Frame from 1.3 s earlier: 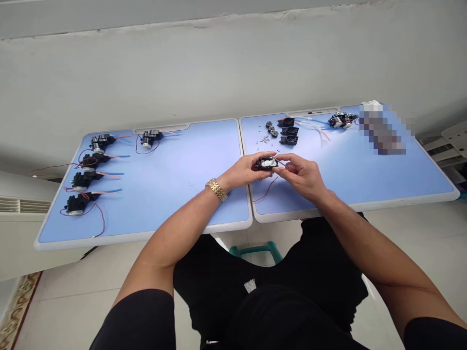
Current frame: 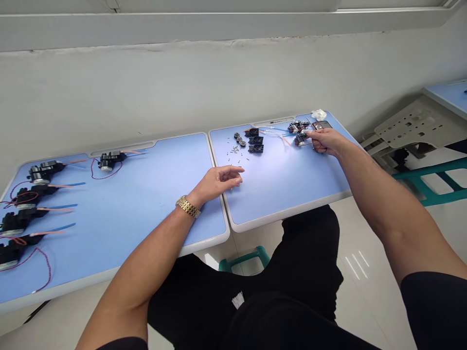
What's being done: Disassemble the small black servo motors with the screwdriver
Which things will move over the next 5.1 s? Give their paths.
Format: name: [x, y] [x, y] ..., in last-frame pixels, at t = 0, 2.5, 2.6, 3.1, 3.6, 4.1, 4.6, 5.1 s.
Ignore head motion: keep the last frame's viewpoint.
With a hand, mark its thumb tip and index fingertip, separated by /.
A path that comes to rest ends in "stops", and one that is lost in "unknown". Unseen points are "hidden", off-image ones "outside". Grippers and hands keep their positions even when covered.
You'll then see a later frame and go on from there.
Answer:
black servo motor with wires: [110, 159] [110, 159] [110, 159] [110, 159] [110, 159] [117, 158] [123, 156] [202, 149]
small clear-handled screwdriver: hidden hidden hidden hidden [248, 142] [251, 149] [257, 137] [267, 130]
left hand: [243, 182]/[245, 173] [246, 181]/[245, 174] [246, 182]/[245, 174] [245, 180]/[245, 174] [228, 160]/[227, 165] [131, 159]/[113, 143] [135, 161]/[127, 157] [209, 152]/[205, 143]

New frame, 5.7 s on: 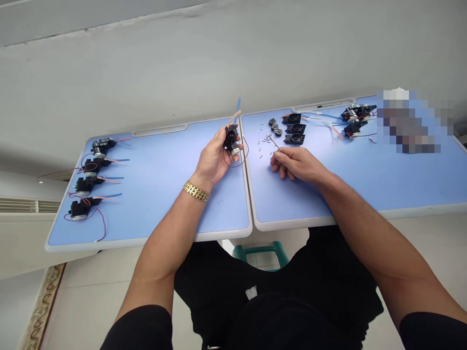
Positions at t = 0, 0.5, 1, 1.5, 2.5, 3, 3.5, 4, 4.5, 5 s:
black servo motor with wires: [231, 139] [239, 140] [246, 150] [255, 150] [254, 152] [254, 155] [256, 158] stops
small clear-handled screwdriver: [278, 148] [300, 123] [277, 136] [284, 146] [280, 150] [282, 151] stops
left hand: [227, 123]/[237, 130] [249, 147]/[243, 139] [257, 159]/[251, 150] [258, 163]/[253, 152] [259, 165]/[255, 154] [260, 167]/[256, 156] [261, 171]/[259, 160] stops
right hand: [267, 155]/[272, 167] [292, 130]/[282, 141] [282, 133]/[271, 138] [282, 142]/[284, 149] [279, 147]/[281, 154] [282, 153]/[277, 150] [285, 152]/[285, 146] [285, 152]/[281, 143] [280, 151]/[283, 151] [282, 149]/[282, 149]

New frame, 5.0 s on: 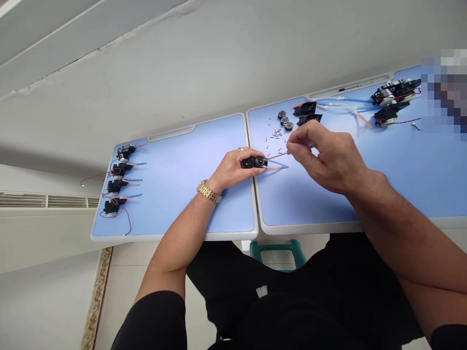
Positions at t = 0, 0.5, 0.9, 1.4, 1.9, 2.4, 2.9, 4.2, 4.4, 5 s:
small clear-handled screwdriver: [290, 152] [289, 151] [290, 150] [290, 151] [291, 151] [291, 150] [291, 149] [291, 148] [291, 149] [297, 136]
right hand: [288, 149]/[288, 149] [292, 151]/[283, 144] [292, 149]/[284, 144] [289, 151]/[285, 146] [286, 150]/[288, 147] [291, 147]/[286, 148] [293, 150]/[284, 145] [295, 150]/[284, 144] [287, 149]/[288, 146] [291, 139]/[305, 138]

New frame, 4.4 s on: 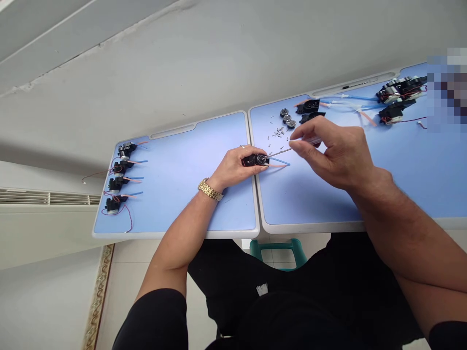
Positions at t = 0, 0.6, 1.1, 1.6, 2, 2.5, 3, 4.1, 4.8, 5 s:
black servo motor with wires: [256, 159] [256, 159] [258, 163] [259, 166] [259, 165] [261, 168] [261, 165] [253, 156] [258, 161] [259, 164]
small clear-handled screwdriver: [294, 147] [300, 134] [279, 138] [276, 161] [274, 163] [297, 139] [299, 119] [307, 144] [285, 145] [281, 156]
left hand: [268, 168]/[267, 157] [269, 169]/[268, 157] [271, 172]/[269, 161] [274, 176]/[274, 164] [274, 175]/[272, 163] [274, 177]/[271, 167] [272, 175]/[272, 163] [268, 166]/[267, 150] [272, 173]/[272, 156] [273, 176]/[275, 159]
right hand: [289, 146]/[290, 143] [294, 136]/[308, 135] [283, 146]/[274, 140] [269, 165]/[273, 165] [272, 164]/[272, 169] [292, 142]/[292, 144] [294, 131]/[292, 132] [296, 140]/[309, 146] [281, 153]/[278, 150] [273, 162]/[288, 170]

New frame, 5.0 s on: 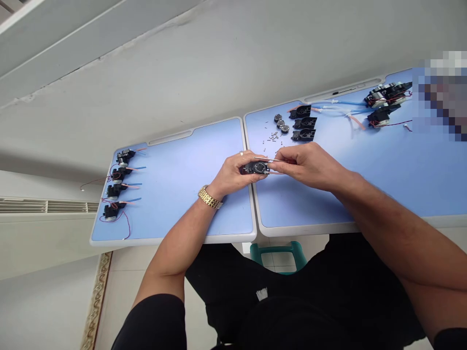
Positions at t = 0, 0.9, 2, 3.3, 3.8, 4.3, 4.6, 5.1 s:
small clear-handled screwdriver: [276, 160] [279, 151] [278, 156] hidden [280, 157] [280, 153] [276, 165] [275, 168]
left hand: [268, 180]/[270, 163] [266, 177]/[267, 160] [267, 174]/[266, 160] [261, 172]/[263, 160] [265, 174]/[264, 157] stops

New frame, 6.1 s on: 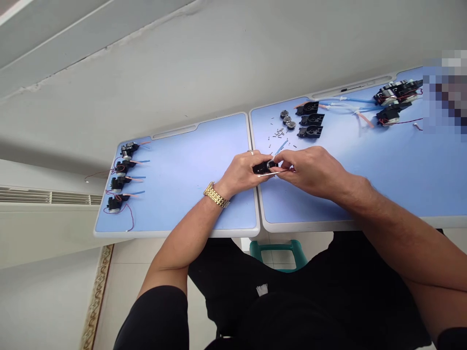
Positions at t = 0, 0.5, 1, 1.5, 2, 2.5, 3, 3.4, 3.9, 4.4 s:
black servo motor with wires: [265, 167] [262, 166] [262, 165] [261, 164] [261, 162] [258, 158] [261, 164] stops
small clear-handled screwdriver: [280, 172] [286, 165] [289, 165] [288, 158] [291, 155] [292, 151] [303, 138] [305, 144] [301, 139] [307, 120]
small round gear assembly: hidden [278, 158] [280, 157] [282, 157] [284, 158] [283, 157] [298, 142] [302, 143] [298, 140] [295, 131]
left hand: [275, 172]/[275, 163] [270, 173]/[275, 163] [273, 176]/[277, 155] [273, 178]/[277, 156] [273, 176]/[276, 147] [272, 171]/[274, 153] [273, 179]/[275, 160] stops
right hand: [276, 167]/[273, 164] [283, 163]/[278, 159] [283, 161]/[277, 157] [284, 161]/[284, 158] [281, 160]/[286, 162] [281, 159]/[287, 161] [301, 144]/[303, 147] [306, 147]/[306, 143] [299, 142]/[296, 140] [305, 126]/[299, 127]

